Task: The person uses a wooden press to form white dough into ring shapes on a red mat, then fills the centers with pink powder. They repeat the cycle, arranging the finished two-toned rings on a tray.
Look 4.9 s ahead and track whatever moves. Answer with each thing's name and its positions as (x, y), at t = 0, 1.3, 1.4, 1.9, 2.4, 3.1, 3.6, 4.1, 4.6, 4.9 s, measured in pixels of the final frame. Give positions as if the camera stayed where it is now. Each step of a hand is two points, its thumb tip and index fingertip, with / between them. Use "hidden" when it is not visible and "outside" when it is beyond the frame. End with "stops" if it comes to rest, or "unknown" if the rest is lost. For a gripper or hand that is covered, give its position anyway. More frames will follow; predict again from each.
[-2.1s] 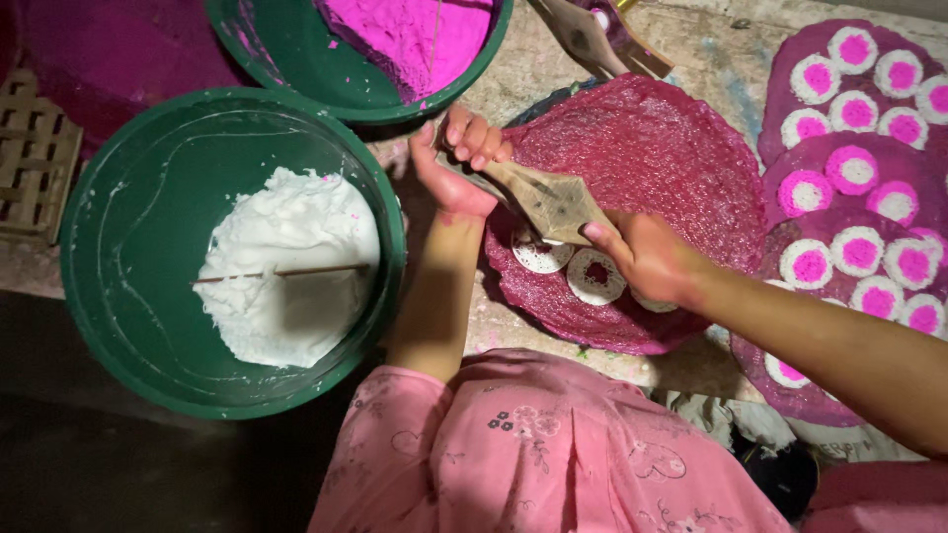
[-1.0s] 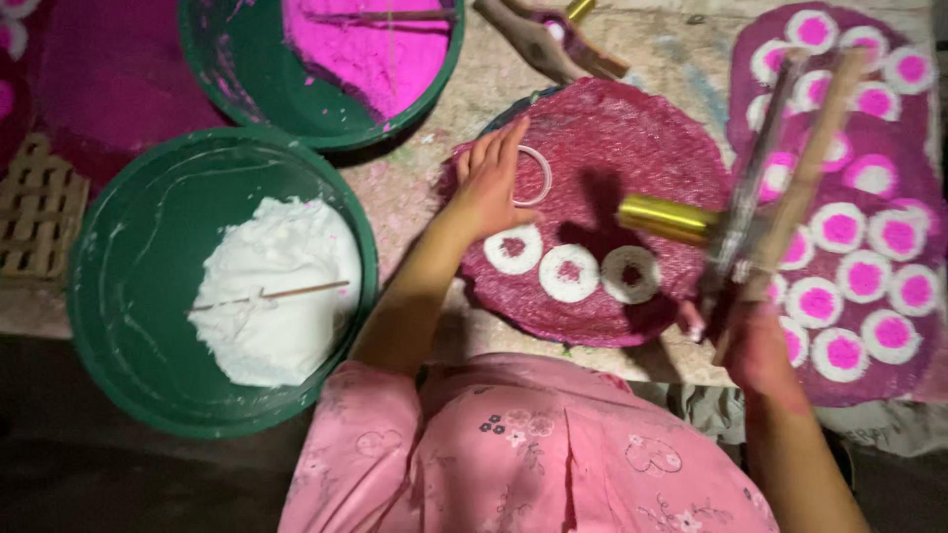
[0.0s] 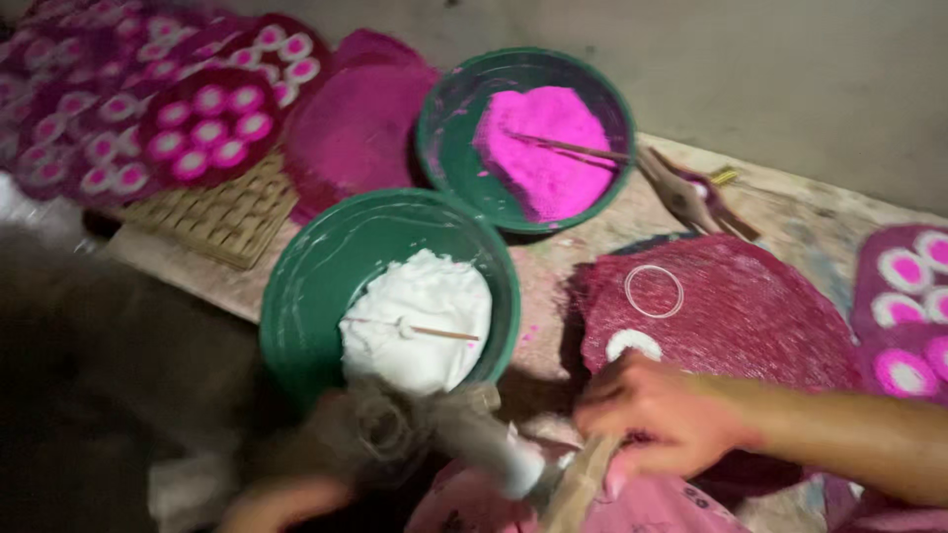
wooden dough press with brass nozzle: (467, 437) (330, 314) (327, 314) (281, 323) (288, 325) (389, 328) (362, 319) (367, 311) (353, 307) (365, 317)
flat wooden spatula stick: (412, 329) hidden hidden (411, 299) (402, 369) (392, 346) (381, 320) (375, 313) (352, 294) (338, 291)
left hand: (335, 530)/(446, 451) (360, 319)/(302, 285) (350, 317)/(299, 289) (309, 318)/(255, 299) (313, 320)/(267, 299) (418, 345)/(401, 305) (383, 340)/(355, 293) (382, 333)/(361, 288) (365, 330)/(325, 271) (392, 339)/(368, 284)
right hand: (614, 489)/(612, 447) (369, 328)/(318, 321) (379, 329)/(331, 322) (435, 312)/(420, 300) (428, 374)/(418, 372) (431, 364)/(437, 355) (444, 306)/(420, 297) (427, 321)/(426, 318) (418, 287)/(410, 276) (397, 341)/(402, 337)

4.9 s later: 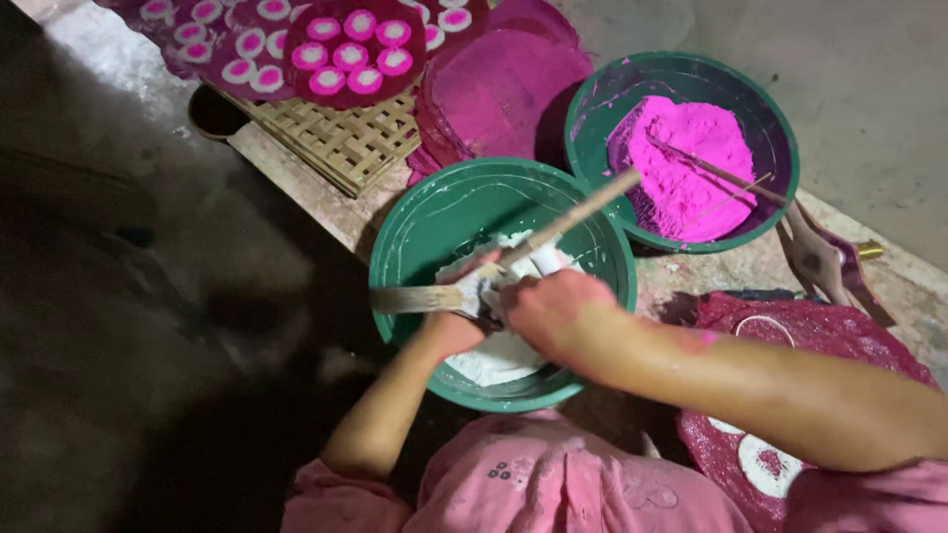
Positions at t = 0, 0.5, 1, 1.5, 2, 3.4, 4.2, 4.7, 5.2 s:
wooden dough press with brass nozzle: (486, 284) (457, 254) (445, 233) (506, 249) (667, 443) outside (793, 488) (910, 446) (844, 406)
round red mesh mat: (807, 392) (807, 392) (807, 392) (807, 392) (807, 392) (866, 443) (833, 408) stops
flat wooden spatula stick: (507, 254) (483, 242) (495, 258) (520, 340) stops
left hand: (506, 314)/(498, 253) (465, 253)/(460, 233) (460, 244)/(432, 201) (497, 302)/(520, 279) (646, 468)/(664, 389) (726, 430)/(727, 374) (806, 324)/(880, 361) (816, 328)/(851, 302) (751, 288)/(770, 287)
right hand: (532, 320)/(536, 317) (536, 278)/(516, 241) (526, 282)/(513, 255) (575, 282)/(589, 203) outside/(768, 525) outside outside outside/(895, 521) (918, 456)/(863, 496)

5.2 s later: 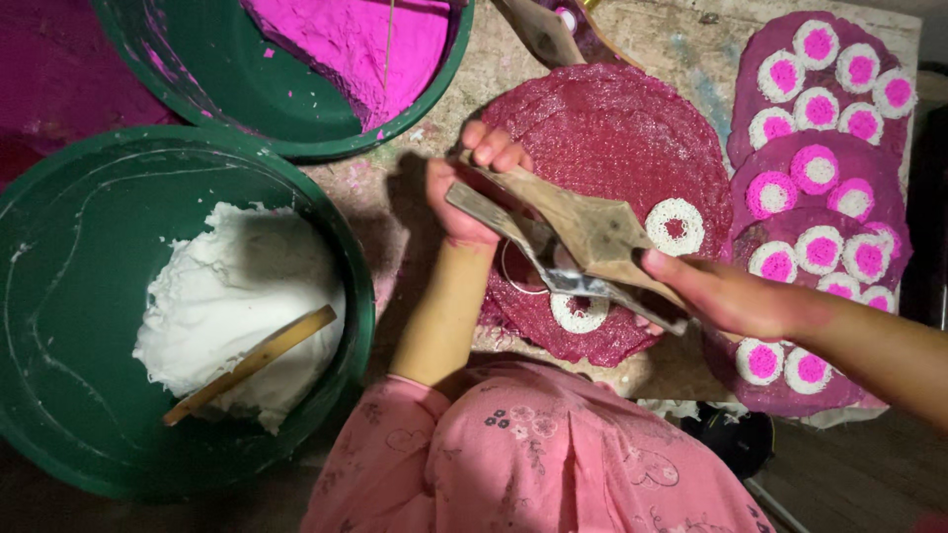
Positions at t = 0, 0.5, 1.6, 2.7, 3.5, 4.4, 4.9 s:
wooden dough press with brass nozzle: (585, 240) (589, 240) (766, 243) (769, 271) (606, 231) (560, 204) (601, 216)
round red mesh mat: (604, 200) (604, 200) (604, 200) (593, 221) (605, 225) stops
thin white plastic ring: (529, 266) (529, 266) (537, 260) (530, 228) (537, 241) stops
left hand: (452, 158)/(467, 147) (471, 158)/(485, 152) (542, 294)/(547, 205) (538, 277)/(541, 263) (462, 134)/(494, 144) (425, 118)/(453, 134) (475, 138)/(497, 147)
right hand: (653, 256)/(635, 297) (637, 259)/(630, 307) (839, 317)/(730, 288) (814, 356)/(713, 307) (662, 241)/(652, 295) (603, 227)/(619, 249) (646, 236)/(659, 262)

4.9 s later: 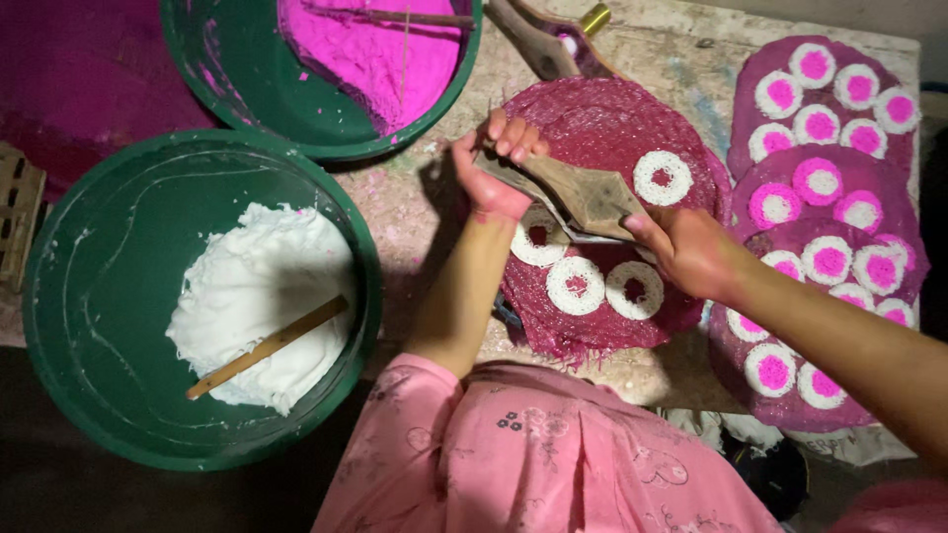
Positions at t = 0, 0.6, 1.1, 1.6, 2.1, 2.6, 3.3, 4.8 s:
wooden dough press with brass nozzle: (590, 201) (636, 185) (728, 232) (741, 245) (735, 252) (741, 258) (739, 250) (567, 460)
thin white plastic ring: (539, 238) (539, 238) (547, 238) (543, 238) (544, 239) (545, 240) hidden (593, 224)
left hand: (471, 129)/(491, 138) (545, 190)/(538, 161) (544, 272)/(572, 259) (552, 275)/(559, 269) (548, 266)/(549, 259) (558, 266)/(558, 261) (519, 251)/(534, 215) (568, 456)/(566, 429)
right hand: (633, 219)/(651, 249) (673, 220)/(671, 254) (761, 295)/(695, 277) (769, 314)/(712, 281) (762, 316)/(697, 293) (763, 323)/(701, 296) (764, 313)/(699, 290) (647, 446)/(646, 411)

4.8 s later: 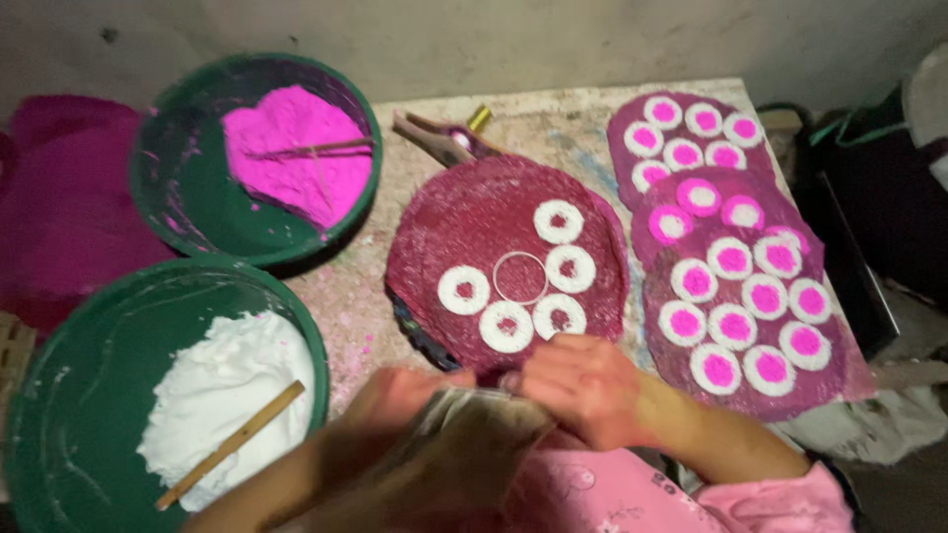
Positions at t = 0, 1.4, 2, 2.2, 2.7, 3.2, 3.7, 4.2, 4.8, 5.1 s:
wooden dough press with brass nozzle: (467, 444) (111, 432) (82, 472) (74, 479) (62, 482) (165, 421) (146, 425) (94, 423) (31, 424) (21, 420)
flat wooden spatula stick: (231, 446) (231, 446) (205, 413) (175, 414) (226, 450) (177, 442) (105, 430) (127, 405) (128, 376) (167, 434)
left hand: (464, 439)/(463, 418) (153, 444)/(127, 423) (125, 453)/(48, 462) (121, 453)/(42, 465) (99, 461)/(32, 467) (206, 417)/(141, 381) (176, 428)/(117, 397) (136, 414)/(83, 391) (89, 408)/outside (82, 423)/outside
right hand: (537, 418)/(526, 387) (176, 385)/(145, 369) (240, 395)/(213, 396) (212, 398)/(195, 398) (254, 440)/(237, 445) (217, 414)/(237, 401) (172, 377)/(157, 380) (181, 389)/(175, 384) (185, 383)/(159, 365) (221, 423)/(183, 411)

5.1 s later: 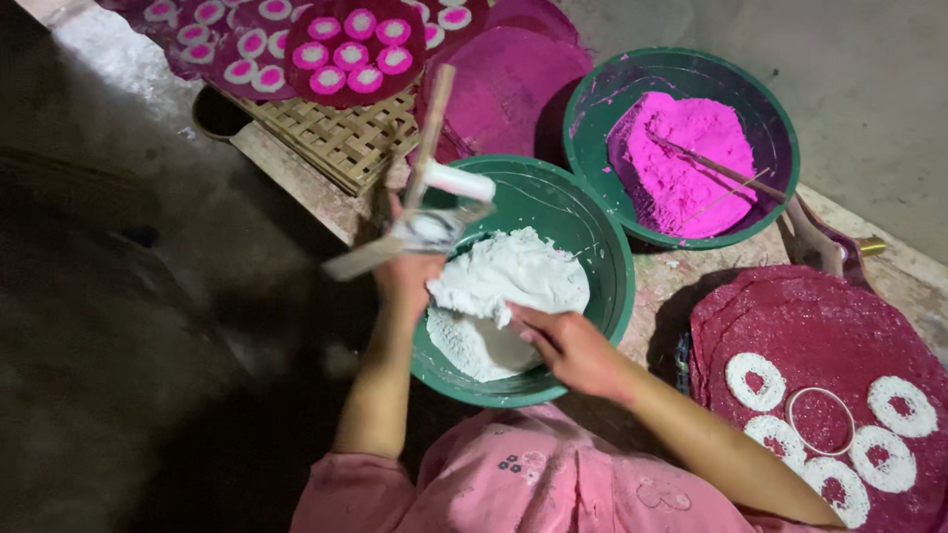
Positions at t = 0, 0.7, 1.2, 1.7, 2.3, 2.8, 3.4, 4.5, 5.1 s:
wooden dough press with brass nozzle: (425, 219) (753, 418) (871, 519) (783, 428) (570, 370) (613, 288) (940, 496) outside (914, 434)
left hand: (447, 251)/(406, 205) (710, 444)/(724, 393) (806, 505)/(816, 448) (758, 438)/(757, 320) (531, 333)/(497, 289) (568, 313)/(518, 264) (924, 319)/outside (862, 312)/(885, 328) (861, 303)/(877, 314)
right hand: (529, 336)/(512, 303) outside outside outside/(786, 437) (613, 442)/(617, 359) (624, 341)/(600, 321) outside outside outside/(918, 518)

